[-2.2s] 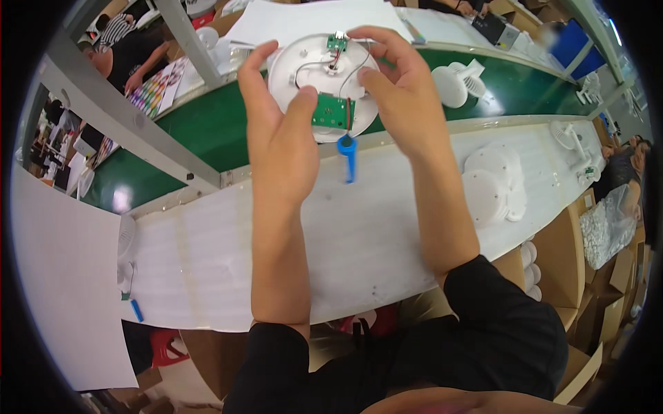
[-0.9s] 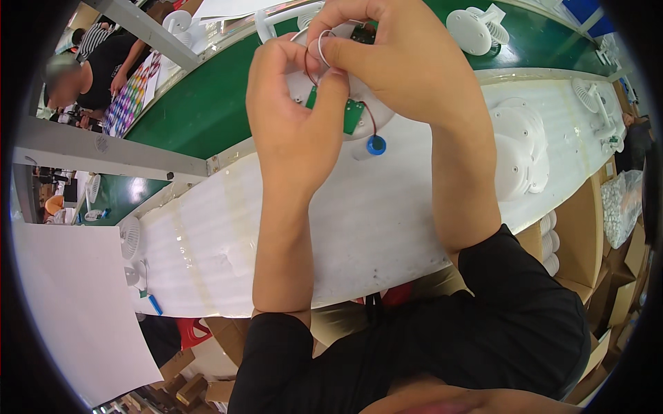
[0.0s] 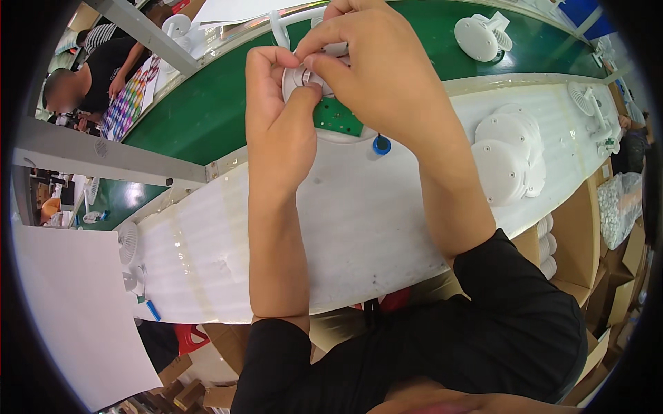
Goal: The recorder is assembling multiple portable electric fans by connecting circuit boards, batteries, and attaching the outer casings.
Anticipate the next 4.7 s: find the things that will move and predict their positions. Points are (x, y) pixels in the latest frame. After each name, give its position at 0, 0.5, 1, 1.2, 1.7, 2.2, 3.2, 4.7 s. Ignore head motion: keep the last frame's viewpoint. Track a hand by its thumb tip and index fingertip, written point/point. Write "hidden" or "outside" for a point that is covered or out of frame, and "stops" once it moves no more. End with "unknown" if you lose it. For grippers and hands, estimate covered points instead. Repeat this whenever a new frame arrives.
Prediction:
white portable fan: (329, 93) (335, 92) (284, 68) (291, 68) (284, 66) (304, 61) (317, 63) (294, 63)
blue cylindrical battery: (381, 146) (386, 138) (339, 86) (340, 98) (326, 91) (300, 40) (310, 53) (291, 51)
left hand: (306, 85)/(297, 61) (296, 96)/(300, 74) (243, 84)/(246, 71) (248, 82)/(248, 71) (246, 84)/(246, 72) (270, 81)/(268, 68) (284, 78)/(277, 65) (256, 73)/(245, 41)
right hand: (320, 55)/(309, 60) (328, 53)/(318, 60) (357, 57)/(356, 54) (351, 77)/(337, 67) (335, 74)/(323, 67) (326, 37)/(321, 34) (344, 54)/(322, 44) (482, 157)/(479, 134)

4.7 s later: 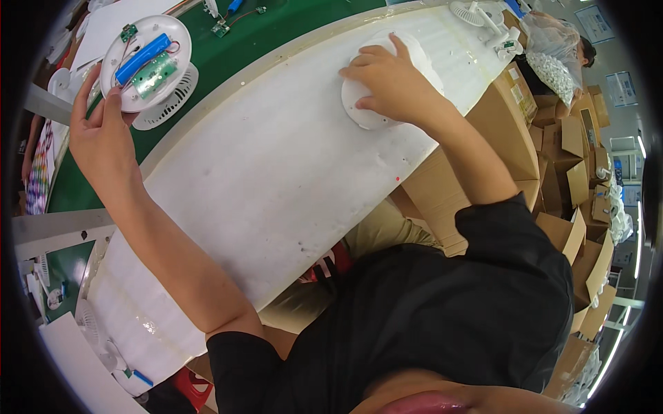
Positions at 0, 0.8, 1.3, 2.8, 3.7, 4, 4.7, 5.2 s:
white portable fan: (148, 68) (161, 67) (169, 63) (91, 22) (112, 39) (87, 128) (117, 158) (112, 142)
round white base cover: (371, 98) (360, 124) (160, 32) (94, 47) (124, 123) (115, 201) (109, 208) (100, 227)
left hand: (117, 92)/(103, 67) (125, 89)/(114, 64) (143, 84)/(130, 59) (109, 85)/(68, 54) (123, 104)/(82, 78) (33, 194)/(51, 178) (28, 209)/(56, 166) unknown
right hand: (364, 87)/(352, 67) (377, 128)/(363, 95) outside (142, 58)/outside (137, 125)/(109, 59) (124, 183)/(81, 143) (116, 205)/(92, 168) (118, 223)/(91, 157)

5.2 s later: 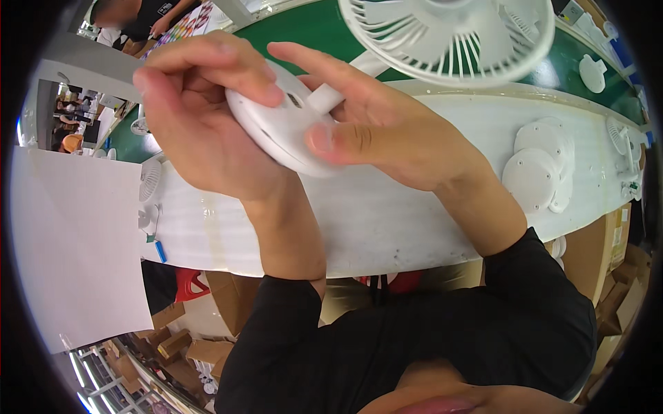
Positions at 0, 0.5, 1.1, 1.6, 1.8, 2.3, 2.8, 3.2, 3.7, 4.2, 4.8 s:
white portable fan: (347, 83) (352, 73) (355, 66) (389, 64) (408, 86) (414, 78) (438, 93) (434, 87) (457, 66) (419, 27) (424, 3)
round white base cover: (269, 135) (264, 131) (282, 134) (285, 174) (273, 164) (287, 176) (290, 224) (287, 223) (291, 205) (372, 42) hidden
left hand: (139, 97)/(229, 54) (127, 100)/(236, 57) (139, 97)/(272, 78) (123, 157)/(289, 92) (126, 108)/(243, 39) (110, 143)/(248, 78) (102, 201)/(224, 158) (115, 306)/(246, 196) (102, 222)/(220, 155) (291, 19)/outside (388, 56)/(389, 56)
right hand: (311, 150)/(286, 69) (309, 174)/(275, 33) (322, 178)/(293, 33) (325, 213)/(309, 3) (307, 221)/outside (330, 199)/(268, 12) (337, 263)/(226, 72) (331, 244)/(259, 28) (325, 225)/(243, 46) (385, 74)/(368, 20) (421, 26)/(393, 11)

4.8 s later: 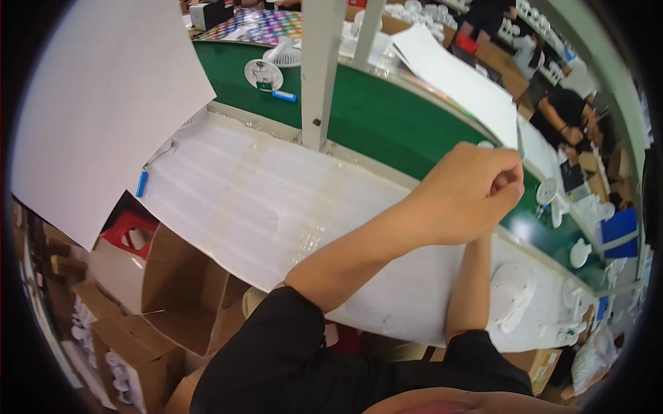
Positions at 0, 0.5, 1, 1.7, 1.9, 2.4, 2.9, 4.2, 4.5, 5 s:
white portable fan: (485, 147) (497, 172) stops
white portable fan: (271, 67) (271, 67) (293, 73) (492, 138) (493, 149) (513, 170) (516, 181) (513, 178) (522, 187) (558, 214)
blue cylindrical battery: (284, 96) (284, 96) (352, 125) (447, 178) (437, 191) (444, 200) (447, 209) (442, 210) (437, 211) (456, 227)
left hand: (511, 194)/(510, 194) (511, 188)/(506, 187) (500, 192)/(504, 191) (445, 143)/(439, 118) (443, 150)/(437, 120) (452, 168)/(452, 139) (460, 173)/(465, 155) (455, 149)/(455, 139) (453, 152)/(457, 143) (452, 118)/(455, 109)
right hand: (502, 177)/(494, 158) (310, 79)/(310, 67) (326, 82)/(329, 87) (463, 152)/(454, 160) (457, 166)/(452, 165) (472, 154)/(477, 140) (475, 175)/(475, 172) (469, 155)/(469, 141) (471, 160)/(468, 148) (503, 167)/(498, 158)

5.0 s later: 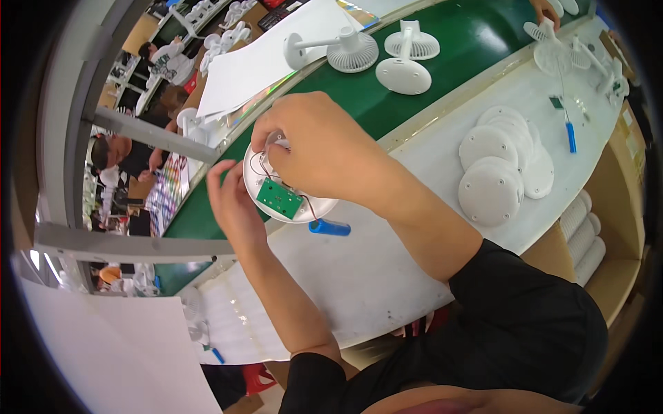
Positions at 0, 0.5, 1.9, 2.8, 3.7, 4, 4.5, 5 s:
white portable fan: (288, 178) (337, 174) (280, 365) (259, 363) (232, 321) (266, 233) (316, 187) (316, 197)
blue cylindrical battery: (329, 228) (374, 214) (327, 376) (289, 388) (269, 349) (304, 284) (354, 232) (357, 232)
white portable fan: (337, 49) (335, 49) (242, 380) hidden hidden hidden (196, 329) (196, 329)
left hand: (229, 169)/(226, 154) (334, 38)/(330, 37) (236, 372)/(236, 372) (175, 364)/(163, 355) (248, 367)/(227, 348) (255, 233)/(224, 196) (287, 186)/(272, 153) (289, 201)/(269, 164)
right hand: (279, 148)/(267, 149) (333, 152)/(325, 153) (253, 355)/(248, 364) (258, 356)/(253, 365) (219, 309)/(210, 307) (253, 214)/(238, 207) (298, 159)/(282, 156) (280, 160)/(280, 153)

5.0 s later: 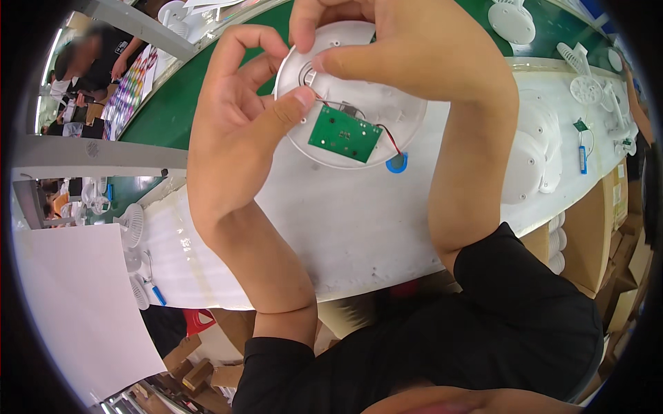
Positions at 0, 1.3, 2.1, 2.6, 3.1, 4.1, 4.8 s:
white portable fan: (350, 98) (264, 51) (267, 48) (272, 56) (281, 49) (329, 58) (288, 24)
blue cylindrical battery: (397, 162) (247, 17) (258, 37) (256, 44) (264, 38) hidden hidden
round white base cover: (521, 166) (521, 166) (521, 166) (521, 166) (521, 166) (357, 26) (300, 34)
left hand: (309, 93)/(293, 35) (221, 63)/(221, 47) (225, 58)/(223, 48) (228, 73)/(220, 63) (225, 61)/(223, 42) (295, 64)/(298, 41) (267, 31)/(264, 6)
right hand: (318, 29)/(310, 28) (279, 4)/outside (289, 37)/(281, 31) (294, 46)/(277, 33) (547, 151)/(549, 134) outside (339, 2)/outside

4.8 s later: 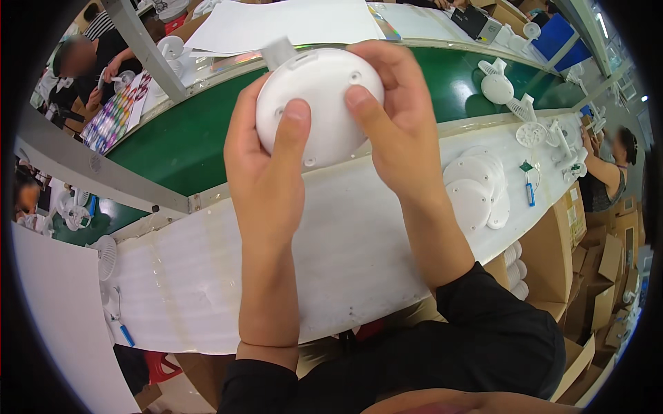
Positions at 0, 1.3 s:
white portable fan: (311, 98) (344, 105)
round white base cover: (319, 108) (334, 169)
left hand: (301, 102)/(289, 76) (197, 125)/(275, 104)
right hand: (352, 89)/(353, 54) (318, 210)/(338, 129)

